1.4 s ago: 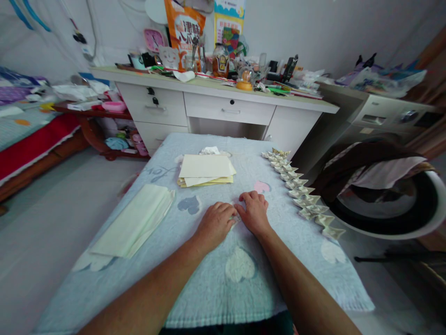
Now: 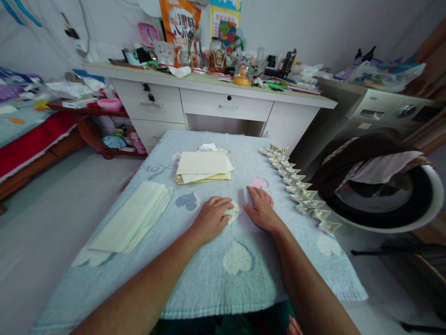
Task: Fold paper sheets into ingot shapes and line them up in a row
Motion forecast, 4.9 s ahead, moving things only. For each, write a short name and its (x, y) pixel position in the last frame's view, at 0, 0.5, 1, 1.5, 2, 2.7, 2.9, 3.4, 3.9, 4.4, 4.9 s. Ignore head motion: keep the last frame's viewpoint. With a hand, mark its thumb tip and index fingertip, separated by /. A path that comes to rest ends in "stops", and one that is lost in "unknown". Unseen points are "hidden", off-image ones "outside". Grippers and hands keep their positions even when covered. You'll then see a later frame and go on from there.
left hand: (230, 215)/(236, 208) (229, 218)/(236, 207) (228, 218)/(224, 211) (219, 210)/(219, 208) (221, 210)/(217, 210) (226, 212)/(229, 213) (227, 215)/(229, 215) (227, 215)/(229, 215) (223, 224)/(234, 215) (231, 215)/(233, 217) (231, 215)/(232, 217)
right hand: (245, 206)/(247, 188) (241, 203)/(246, 187) (239, 201)/(244, 186) (232, 210)/(235, 201) (222, 219)/(230, 210) (224, 219)/(236, 204) (227, 218)/(238, 203) (241, 209)/(246, 197) (242, 217)/(238, 209) (240, 215)/(237, 213) (244, 212)/(241, 211)

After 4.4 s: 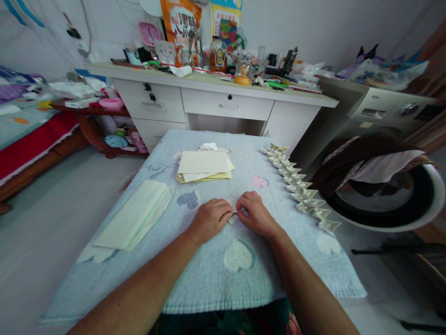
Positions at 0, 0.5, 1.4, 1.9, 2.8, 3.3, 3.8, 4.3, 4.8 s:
left hand: (232, 214)/(234, 216) (232, 214)/(233, 216) (227, 213)/(228, 215) (224, 211)/(224, 213) (225, 208)/(224, 211) stops
right hand: (240, 213)/(237, 212) (244, 211)/(242, 210) (238, 215)/(235, 213) (235, 212)/(237, 213) (240, 205)/(243, 210) (241, 205)/(244, 210) (240, 205)/(245, 210) (241, 206)/(239, 205) (231, 209)/(232, 207)

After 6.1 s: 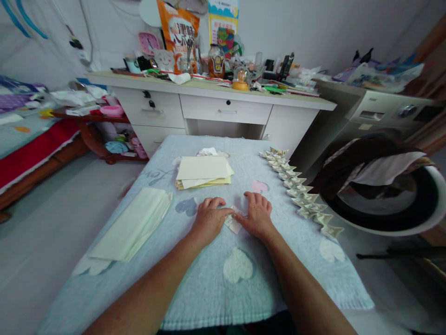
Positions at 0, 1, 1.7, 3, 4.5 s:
left hand: (226, 216)/(235, 212) (227, 217)/(228, 212) (229, 216)/(227, 217) (232, 220)/(229, 221) (231, 216)/(224, 214)
right hand: (235, 214)/(244, 196) (246, 218)/(246, 216) (249, 216)/(248, 219) (247, 220)/(246, 221) (244, 214)/(245, 207)

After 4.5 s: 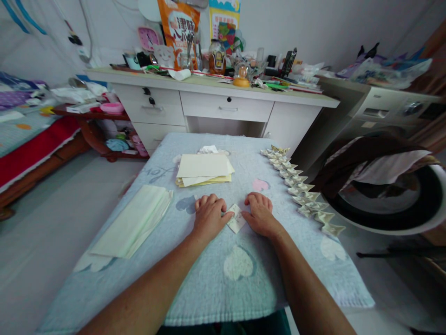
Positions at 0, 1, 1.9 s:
left hand: (232, 214)/(224, 212) (234, 214)/(234, 210) (236, 213)/(231, 212)
right hand: (245, 212)/(245, 205) (237, 215)/(237, 215) (242, 205)/(239, 214)

